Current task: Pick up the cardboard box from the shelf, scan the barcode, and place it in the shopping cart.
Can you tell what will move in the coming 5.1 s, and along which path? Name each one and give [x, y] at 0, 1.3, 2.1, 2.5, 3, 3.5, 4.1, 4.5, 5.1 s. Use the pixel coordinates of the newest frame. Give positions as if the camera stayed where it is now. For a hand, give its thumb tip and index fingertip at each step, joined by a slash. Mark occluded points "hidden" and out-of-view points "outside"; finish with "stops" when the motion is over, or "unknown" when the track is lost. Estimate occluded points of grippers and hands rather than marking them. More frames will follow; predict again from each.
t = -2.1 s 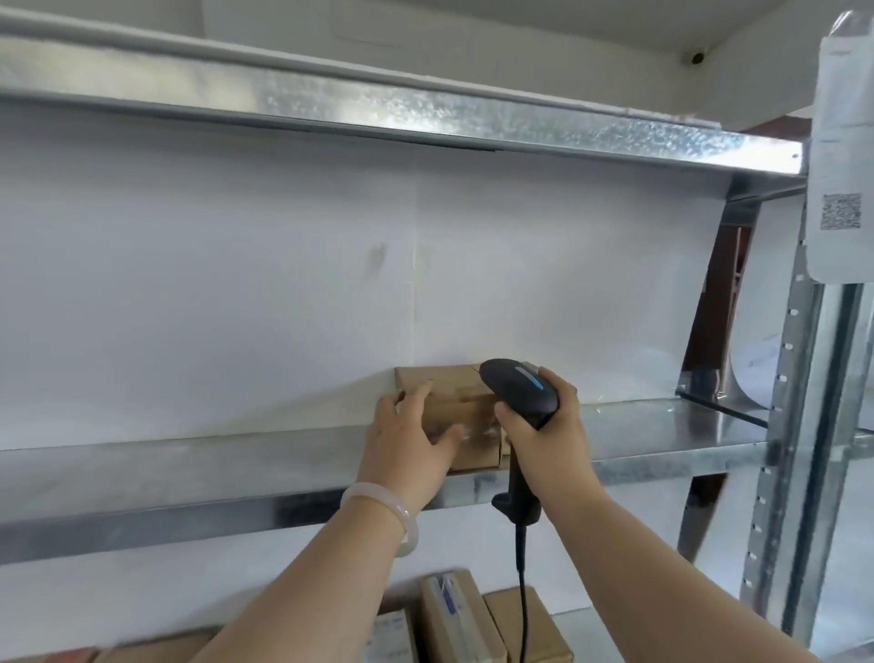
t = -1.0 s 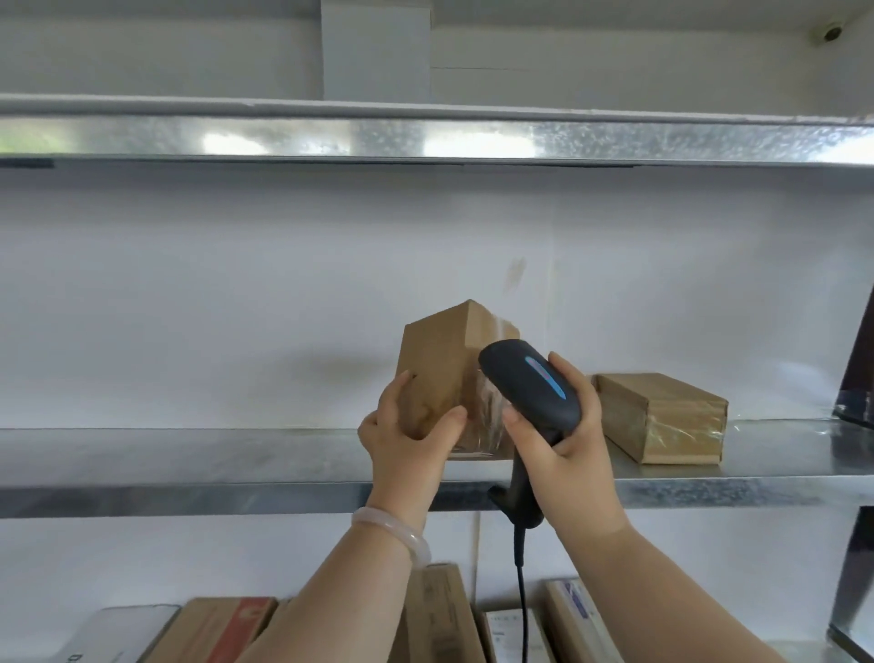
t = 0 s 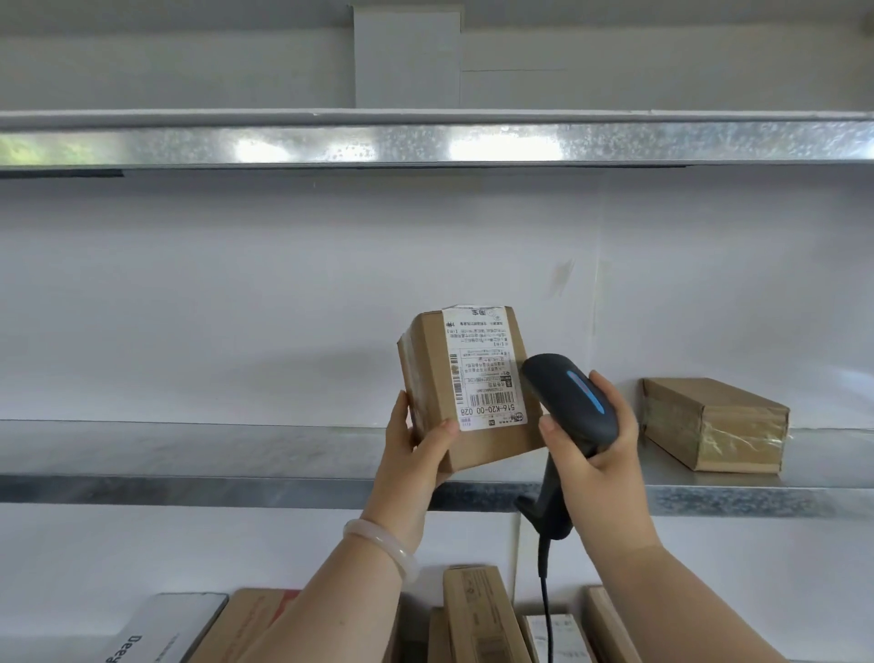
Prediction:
black barcode scanner: [569, 418] [439, 554] outside outside outside outside outside outside outside
small taped cardboard box: [468, 387] [319, 458] outside hidden outside outside outside outside hidden
left hand: [467, 419]/[425, 383] [290, 471]/[243, 442] outside unknown
right hand: [543, 416]/[591, 370] [412, 605]/[445, 513] outside outside outside outside outside outside outside/[60, 615]

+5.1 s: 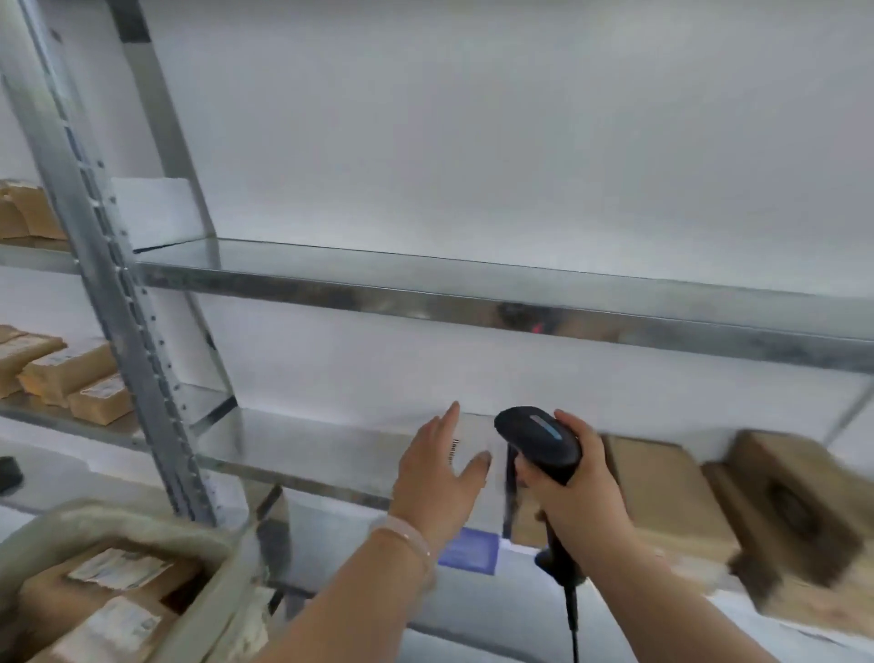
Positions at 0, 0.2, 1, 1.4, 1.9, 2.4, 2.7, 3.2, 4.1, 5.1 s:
black barcode scanner: [542, 450] [729, 491] outside outside outside outside outside outside outside outside
small cardboard box marked 7786: outside outside outside outside outside outside outside outside [818, 282] [696, 585]
left hand: [486, 447]/[456, 394] [659, 472]/[620, 411] outside outside outside outside outside outside outside [833, 661]/[709, 612]
right hand: [521, 465]/[550, 416] [700, 499]/[742, 454] outside outside outside outside outside outside outside outside

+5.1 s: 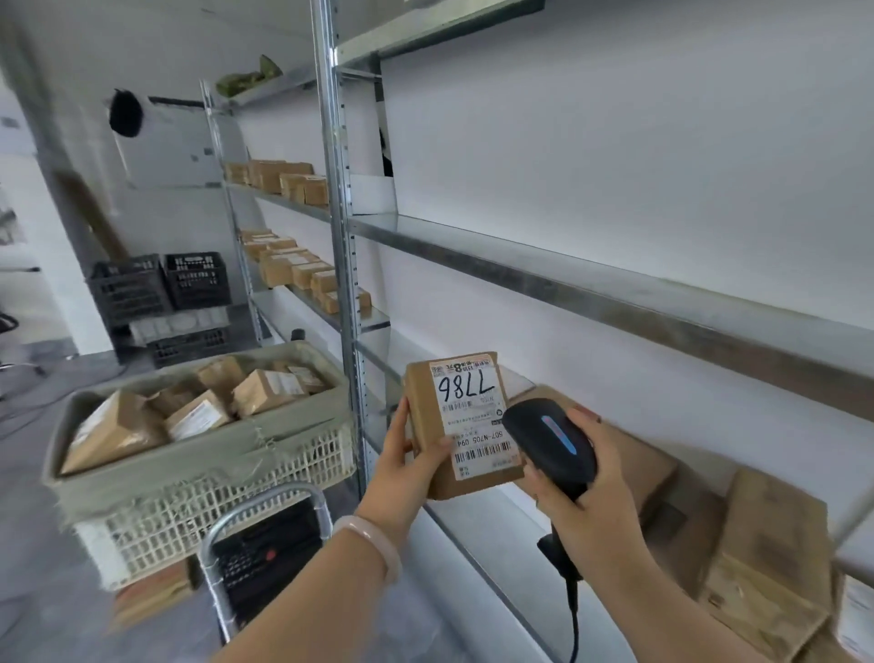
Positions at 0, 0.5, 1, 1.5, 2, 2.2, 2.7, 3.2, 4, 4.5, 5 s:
black barcode scanner: [552, 455] [376, 481] [263, 448] [270, 401] [310, 335] [305, 324] [282, 320] [301, 321] [445, 358] [467, 398] [474, 393]
small cardboard box marked 7786: [462, 424] [317, 413] [230, 404] [217, 409] [272, 343] [270, 331] [260, 343] [239, 340] hidden hidden hidden
left hand: [453, 437]/[415, 393] [306, 426]/[271, 391] [223, 417]/[196, 387] [205, 416]/[186, 402] [260, 344]/[242, 350] [265, 338]/[250, 338] [247, 336]/[237, 343] [272, 330]/[253, 320] [433, 360]/[443, 337] [444, 396]/[452, 375] [460, 404]/[464, 388]
right hand: [524, 474]/[558, 416] [362, 510]/[374, 452] [243, 469]/[270, 420] [255, 420]/[273, 377] [296, 342]/[313, 320] [294, 331]/[307, 311] [271, 322]/[288, 309] [291, 328]/[307, 309] [432, 365]/[454, 342] [452, 404]/[476, 382] [464, 397]/[484, 382]

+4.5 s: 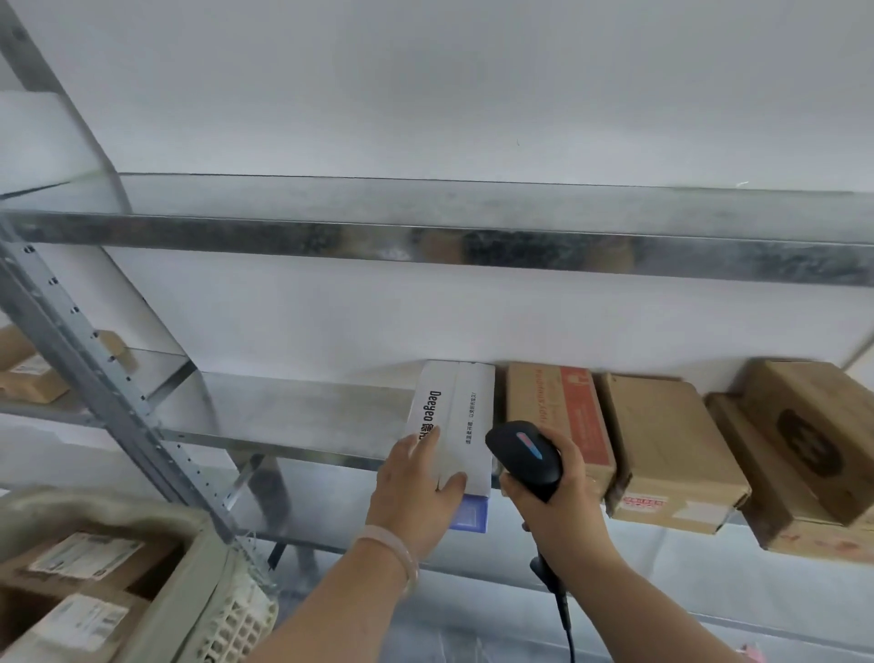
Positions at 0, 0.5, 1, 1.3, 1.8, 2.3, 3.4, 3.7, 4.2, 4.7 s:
black barcode scanner: [527, 462] [489, 434] [484, 435] [483, 424] [555, 432] [520, 447] [560, 427] [554, 427] [492, 483] [480, 528]
white and blue Deeyeo box: [452, 435] [454, 440] [440, 432] [436, 408] [476, 425] [473, 412] [474, 422] [459, 420] [383, 397] [353, 432]
left hand: [459, 468]/[435, 423] [452, 450]/[426, 418] [456, 430]/[407, 391] [463, 433]/[399, 370] [472, 464]/[446, 392] [514, 453]/[446, 371] [446, 415]/[403, 391] [430, 408]/[399, 394] [359, 405]/[327, 409] [330, 457]/[292, 465]
right hand: [502, 481]/[529, 431] [471, 444]/[496, 411] [464, 442]/[491, 406] [463, 444]/[492, 389] [531, 439]/[571, 390] [492, 472]/[538, 406] [535, 453]/[565, 386] [530, 454]/[562, 387] [475, 518]/[488, 444] [463, 564]/[471, 495]

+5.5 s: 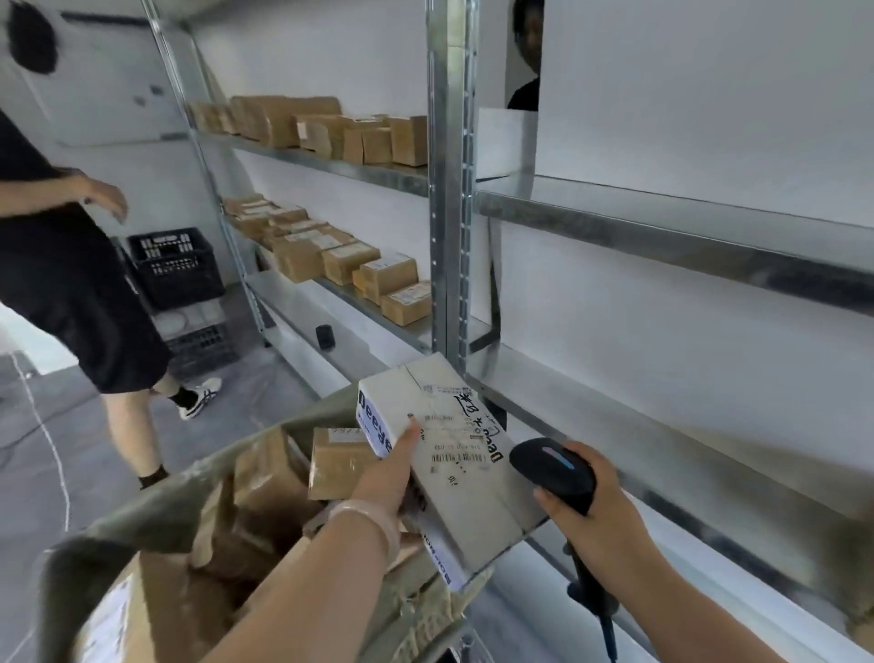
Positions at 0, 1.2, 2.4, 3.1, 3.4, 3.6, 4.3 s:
black barcode scanner: [556, 477] [444, 404] [853, 545] outside outside outside outside
white and blue Deeyeo box: [448, 465] [386, 401] [505, 459] stops
left hand: [423, 431]/[423, 462] [412, 413]/[388, 404] [747, 496]/[692, 432] outside outside outside outside
right hand: [537, 492]/[559, 448] [431, 414]/[452, 381] [813, 550]/outside outside outside outside outside

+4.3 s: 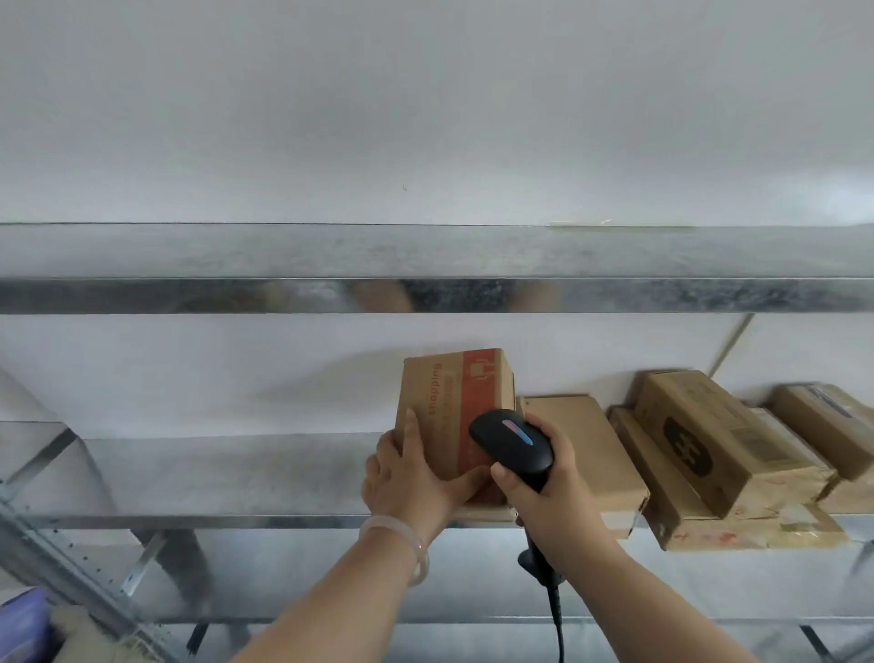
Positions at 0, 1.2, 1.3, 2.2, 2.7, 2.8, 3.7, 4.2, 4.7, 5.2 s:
black barcode scanner: [515, 450] [584, 533] [570, 528] [538, 504] [462, 523] [465, 524] [290, 593] outside hidden hidden
cardboard box with red stripe: [457, 428] [503, 459] [491, 465] [448, 469] [418, 479] [417, 481] [199, 599] outside hidden hidden
left hand: [485, 459]/[404, 403] [565, 551]/[442, 428] [546, 545]/[432, 427] [434, 480]/[364, 419] [414, 496]/[342, 437] [414, 498]/[343, 439] [173, 642]/[104, 619] outside unknown
right hand: [493, 468]/[522, 421] [556, 565]/[594, 497] [544, 558]/[580, 487] [511, 540]/[551, 468] [430, 564]/[468, 480] [432, 566]/[473, 481] [266, 633]/[289, 540] outside unknown

